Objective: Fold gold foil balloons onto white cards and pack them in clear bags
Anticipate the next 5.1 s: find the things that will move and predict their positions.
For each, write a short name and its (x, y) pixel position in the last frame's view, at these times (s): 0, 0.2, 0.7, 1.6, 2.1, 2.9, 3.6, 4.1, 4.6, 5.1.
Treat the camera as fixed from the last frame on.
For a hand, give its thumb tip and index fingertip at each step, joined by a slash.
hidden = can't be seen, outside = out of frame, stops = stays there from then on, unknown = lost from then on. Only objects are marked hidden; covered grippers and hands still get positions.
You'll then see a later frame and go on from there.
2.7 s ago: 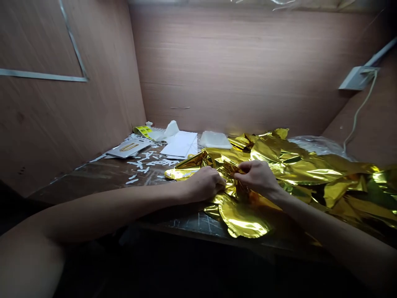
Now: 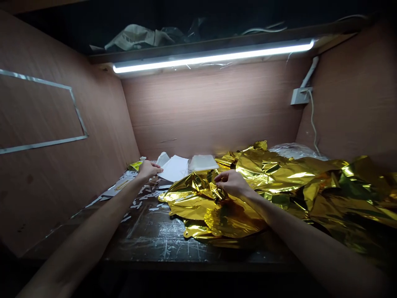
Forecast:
folded gold foil balloon: (216, 185) (218, 182) (217, 182) (220, 175) (226, 163) (203, 209) (199, 212) (197, 213) (197, 215) (198, 217)
white printed card: (173, 168) (176, 162) (170, 147) (198, 167) (195, 187) (192, 179) (195, 183) stops
left hand: (163, 170)/(160, 169) (163, 159)/(163, 158) (153, 152)/(152, 151) (188, 178)/(190, 171) (199, 220)/(207, 217) (205, 232)/(205, 194) (202, 227)/(201, 191) (199, 225)/(202, 190) (200, 224)/(203, 200) (197, 219)/(205, 205)
right hand: (218, 185)/(214, 182) (219, 180)/(214, 179) (220, 180)/(213, 180) (220, 175)/(217, 172) (228, 160)/(229, 157) (203, 207)/(199, 207) (201, 209)/(200, 206) (200, 208)/(199, 205) (199, 212)/(200, 212) (199, 210)/(201, 212)

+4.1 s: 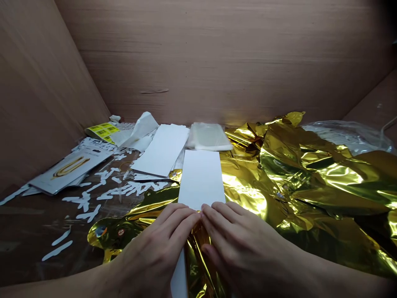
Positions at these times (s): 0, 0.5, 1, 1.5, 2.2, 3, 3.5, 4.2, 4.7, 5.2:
folded gold foil balloon: (198, 260) (198, 258) (200, 266) (201, 268) hidden hidden hidden hidden hidden hidden
white printed card: (202, 197) (200, 195) (201, 199) (203, 200) (200, 263) (192, 268) (191, 258) (198, 170) (198, 173) (200, 180)
left hand: (201, 287)/(213, 213) (206, 294)/(212, 231) (201, 286)/(216, 244) (194, 291)/(208, 236) outside/(211, 289) (203, 254)/(206, 212) (195, 232)/(198, 195) (167, 154)/(167, 150) (171, 170)/(172, 162) (172, 177)/(175, 169)
right hand: (204, 244)/(201, 227) (201, 248)/(201, 237) (201, 247)/(203, 239) (216, 200)/(207, 181) (222, 241)/(226, 240) (204, 274)/(180, 184) (203, 270)/(187, 179) (226, 206)/(211, 194) (218, 187)/(229, 206) (223, 196)/(235, 206)

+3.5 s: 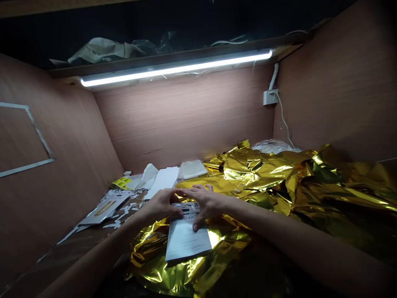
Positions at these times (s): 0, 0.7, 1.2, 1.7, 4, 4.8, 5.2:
white printed card: (187, 233) (182, 182) (182, 184) (183, 186) (203, 162) (192, 173) (188, 178)
clear plastic bag: (192, 169) hidden hidden hidden hidden (147, 170) (148, 174)
left hand: (186, 215)/(187, 200) (167, 179)/(167, 178) (169, 184)/(169, 182) (170, 188)/(172, 186) unknown
right hand: (193, 234)/(178, 190) (190, 188)/(189, 191) (195, 190)/(201, 196) (195, 190)/(203, 195) (210, 169)/(210, 176) (201, 180)/(206, 189) (197, 185)/(204, 194)

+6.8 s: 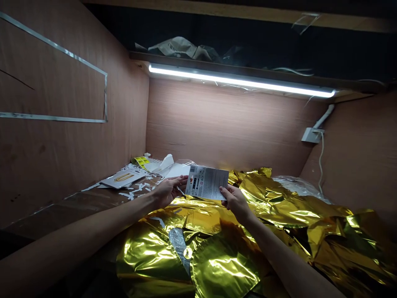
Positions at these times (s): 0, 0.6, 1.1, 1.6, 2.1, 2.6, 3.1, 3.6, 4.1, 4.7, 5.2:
white printed card: (207, 183) (208, 179) (203, 180) (199, 179) (192, 178) (191, 178) (191, 178) (198, 178) (195, 182) stops
clear plastic bag: (184, 175) (184, 172) (183, 169) (186, 170) (187, 173) (190, 177) (191, 178) (198, 178) (195, 182) stops
left hand: (184, 177)/(190, 177) (186, 180)/(189, 181) (186, 178)/(190, 178) (190, 180)/(195, 181) (193, 180)/(196, 179) (191, 178)/(193, 175) (195, 182)/(196, 179) (176, 164)/(180, 164) (181, 173)/(181, 173) (182, 171)/(181, 173) (184, 173)/(186, 171)
right hand: (218, 187)/(221, 193) (222, 184)/(221, 187) (214, 186)/(213, 196) (215, 185)/(215, 194) (207, 187)/(207, 196) (207, 187)/(208, 199) (207, 187)/(208, 199) (214, 186)/(216, 198) (213, 190)/(216, 200) (212, 191)/(213, 200) (209, 190)/(211, 199)

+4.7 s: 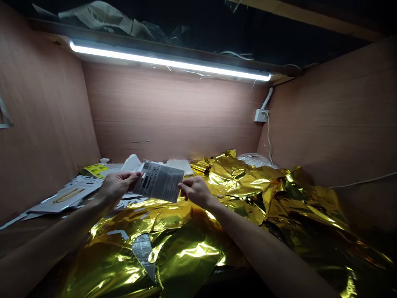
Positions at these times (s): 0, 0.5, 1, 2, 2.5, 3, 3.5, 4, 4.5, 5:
white printed card: (159, 182) (159, 179) (155, 181) hidden hidden (175, 166) (160, 168) (155, 176) (157, 179) (159, 180)
clear plastic bag: (159, 182) (159, 179) (155, 181) hidden hidden (176, 168) (161, 169) (156, 177) (158, 179) (160, 180)
thin white straw: hidden hidden hidden hidden hidden hidden (181, 161) (179, 167) (179, 171) (176, 173)
left hand: (143, 173)/(144, 175) (145, 175)/(147, 171) (151, 178)/(154, 176) unknown
right hand: (179, 186)/(181, 195) (175, 185)/(179, 193) (167, 190)/(174, 200) (241, 161)/(244, 159) unknown

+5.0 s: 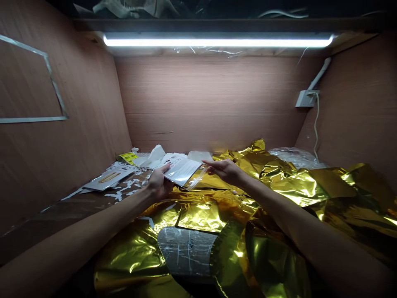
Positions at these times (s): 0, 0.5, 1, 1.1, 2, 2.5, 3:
white printed card: (181, 169) (186, 171) (186, 164) (187, 164) (188, 167) (183, 165) (185, 177)
left hand: (171, 164)/(176, 163) (179, 170)/(184, 167) (186, 175)/(188, 171) (187, 176)/(188, 172) (190, 182)/(192, 178) (183, 178)/(185, 173) (182, 182)/(184, 179)
right hand: (208, 170)/(202, 162) (206, 180)/(200, 170) (209, 169)/(201, 166) (208, 168)/(201, 166) (192, 188)/(190, 193) (221, 149)/(221, 153) (204, 184)/(202, 185)

